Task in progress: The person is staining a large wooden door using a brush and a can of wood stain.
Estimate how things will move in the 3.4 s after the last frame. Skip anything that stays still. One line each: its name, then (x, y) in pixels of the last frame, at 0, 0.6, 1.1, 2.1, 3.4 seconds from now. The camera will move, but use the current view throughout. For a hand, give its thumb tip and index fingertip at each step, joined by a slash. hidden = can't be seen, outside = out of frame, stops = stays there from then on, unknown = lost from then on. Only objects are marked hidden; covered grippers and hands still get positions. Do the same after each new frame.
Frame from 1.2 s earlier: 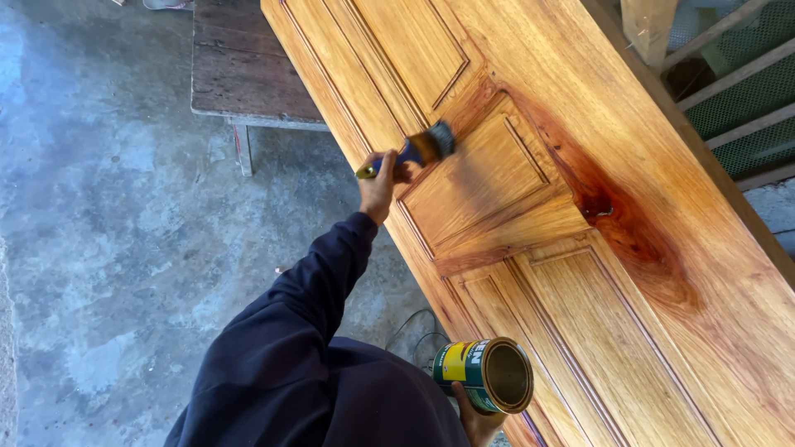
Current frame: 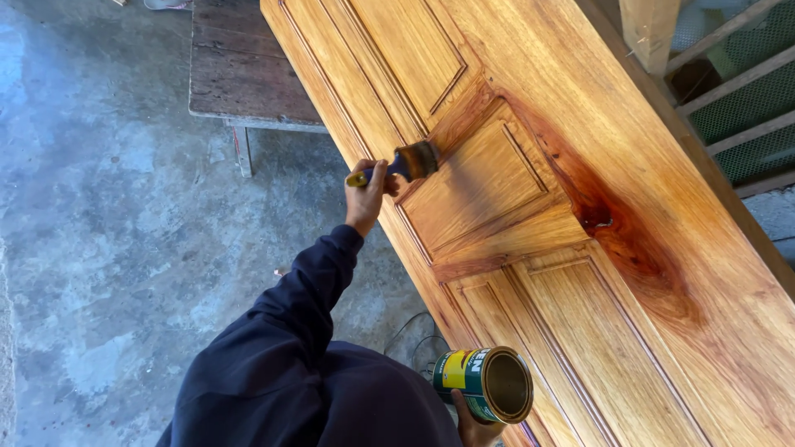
paintbrush with blue and yellow handle: (402, 165) (368, 94) (401, 122) (400, 109) (441, 192)
green and yellow can of wood stain: (483, 382) (484, 388) (479, 383) (483, 385) (472, 399)
left hand: (381, 161)/(384, 167) (357, 81)/(359, 91) (393, 100)/(393, 112) (396, 93)/(396, 108) (442, 221)/(442, 212)
right hand: (454, 392)/(488, 376) (454, 396)/(490, 381) (450, 390)/(486, 379) (453, 392)/(492, 382) (440, 404)/(479, 401)

